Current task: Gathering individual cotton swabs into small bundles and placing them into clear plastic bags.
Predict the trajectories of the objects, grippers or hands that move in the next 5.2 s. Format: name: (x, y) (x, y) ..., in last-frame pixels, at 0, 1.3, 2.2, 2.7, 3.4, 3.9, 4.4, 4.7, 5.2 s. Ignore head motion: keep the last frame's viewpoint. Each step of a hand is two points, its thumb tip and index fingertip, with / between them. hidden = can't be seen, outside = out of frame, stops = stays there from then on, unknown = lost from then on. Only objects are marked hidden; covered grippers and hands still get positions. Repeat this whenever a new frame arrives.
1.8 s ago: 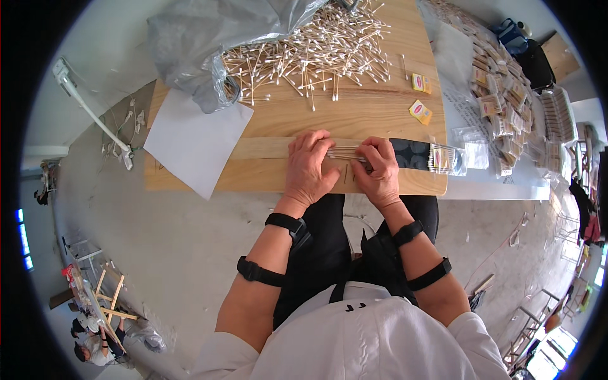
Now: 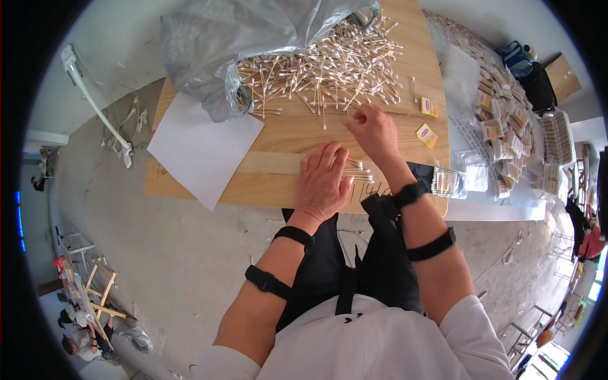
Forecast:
right hand: (353, 124)/(357, 123) (374, 140)/(376, 139) (358, 110)/(365, 112) (353, 101)/(356, 103) (373, 163)/(375, 159) (369, 184)/(373, 176) (362, 185)/(365, 170) (361, 185)/(365, 168) (361, 180)/(367, 163)

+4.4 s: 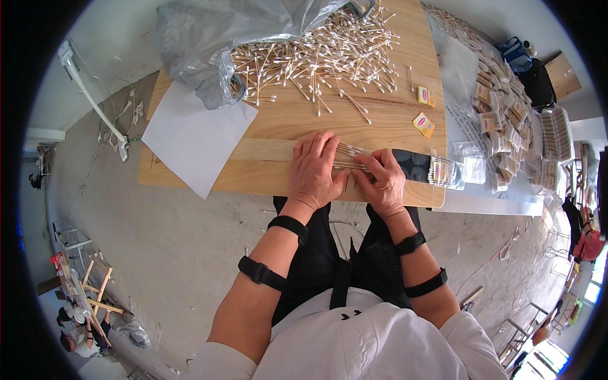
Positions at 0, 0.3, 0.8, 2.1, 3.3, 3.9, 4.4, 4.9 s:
left hand: (341, 172)/(338, 138) (342, 172)/(338, 138) (341, 172)/(338, 141) (345, 171)/(338, 146) (342, 136)/(346, 110) (364, 157)/(354, 124) (342, 135)/(331, 115) (356, 130)/(352, 116)
right hand: (357, 174)/(360, 159) (356, 173)/(360, 156) (356, 169)/(362, 151) (362, 118)/(367, 115) (359, 156)/(360, 150) (389, 142)/(388, 135) (383, 140)/(381, 127) (388, 136)/(382, 126)

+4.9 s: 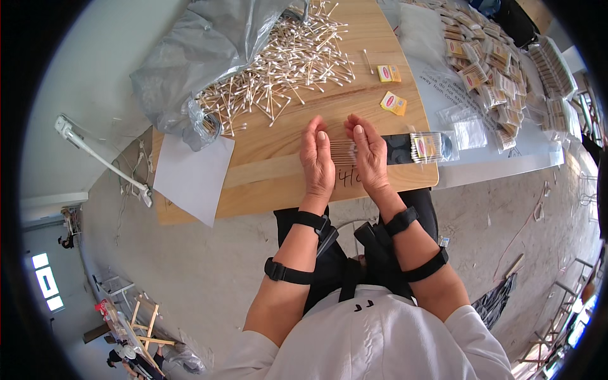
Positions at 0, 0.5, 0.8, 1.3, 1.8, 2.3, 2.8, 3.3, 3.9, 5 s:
bundle of cotton swabs: (340, 153) (341, 156) (345, 156) (346, 153) (347, 156) (368, 151) (388, 146) (399, 148) (421, 146) hidden
left hand: (320, 133)/(318, 119) (322, 145)/(315, 127) (354, 170)/(335, 136) (354, 170)/(338, 136) (357, 184)/(337, 150) unknown
right hand: (358, 127)/(353, 119) (367, 130)/(361, 120) (369, 140)/(366, 126) (359, 171)/(353, 146) (345, 190)/(355, 146) (422, 155)/(434, 129) (421, 156)/(429, 133) (437, 126)/(427, 128) (455, 135)/(460, 133) (334, 139)/(331, 133)

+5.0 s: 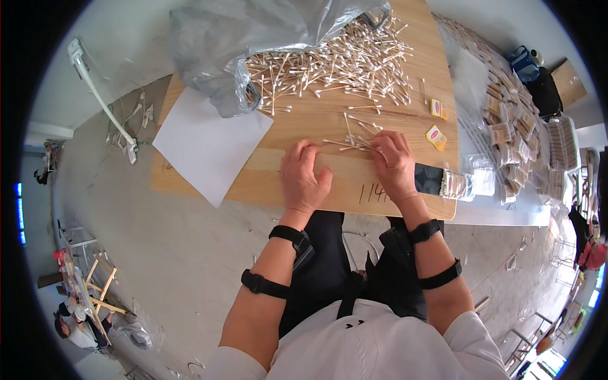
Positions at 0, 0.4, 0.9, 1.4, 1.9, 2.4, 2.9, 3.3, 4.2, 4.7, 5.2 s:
bundle of cotton swabs: (355, 141) (367, 144) (368, 165) (366, 172) (364, 167) (360, 165) (357, 165) (357, 169) (361, 167) (359, 166) (367, 166)
left hand: (325, 168)/(318, 151) (340, 172)/(343, 138) (343, 165)/(330, 130) (333, 162)/(328, 133) (331, 162)/(330, 135) (330, 162)/(329, 136) (325, 162)/(328, 141) (323, 166)/(334, 155) (323, 168)/(333, 155) (327, 168)/(332, 152) (379, 187)/(368, 146)
right hand: (375, 153)/(375, 146) (380, 160)/(383, 150) (383, 180)/(386, 171) (378, 184)/(382, 175) (378, 169)/(383, 157) (366, 165)/(377, 154) (367, 166)/(373, 161) (372, 165)/(378, 161) (374, 127)/(374, 116) (371, 131)/(372, 129) (391, 150)/(392, 147)

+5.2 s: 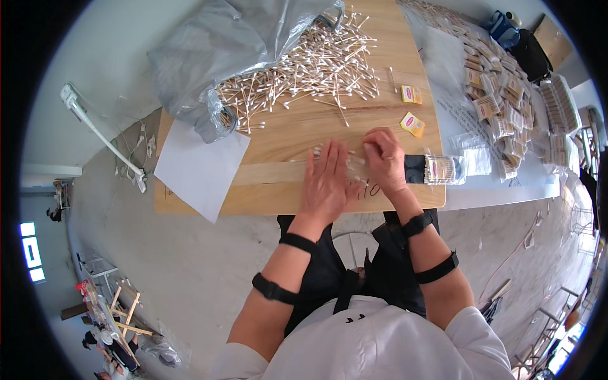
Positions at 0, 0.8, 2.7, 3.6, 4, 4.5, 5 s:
left hand: (361, 184)/(344, 146) (296, 152)/(287, 137) (353, 180)/(340, 144) (346, 185)/(347, 167) (349, 184)/(339, 154) (360, 180)/(345, 148) (329, 145)/(327, 129)
right hand: (367, 146)/(367, 143) (373, 154)/(371, 140) (362, 177)/(361, 155) (353, 163)/(357, 160) (359, 163)/(360, 155) (380, 150)/(378, 143) (371, 148)/(367, 134)

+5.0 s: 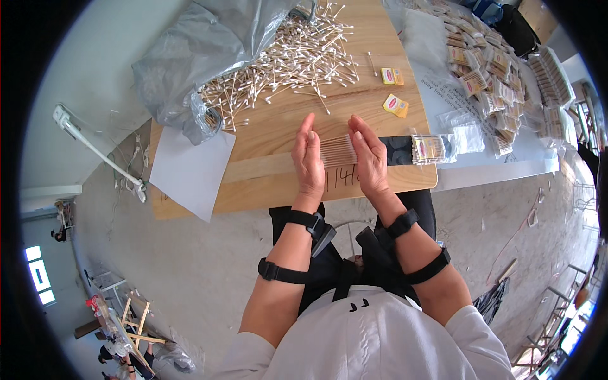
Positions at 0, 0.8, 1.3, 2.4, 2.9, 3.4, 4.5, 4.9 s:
bundle of cotton swabs: (336, 151) (338, 151) (339, 151) (344, 158) (375, 153) (404, 149) (429, 149) (429, 149)
left hand: (315, 133)/(312, 118) (348, 172)/(329, 142) (317, 146)/(297, 125) (350, 179)/(335, 146) unknown
right hand: (358, 132)/(353, 120) (343, 135)/(346, 135) (355, 130)/(353, 125) (346, 176)/(348, 141) (423, 156)/(435, 131) (419, 159)/(430, 134) (452, 138)/(448, 137) (368, 126)/(371, 118)

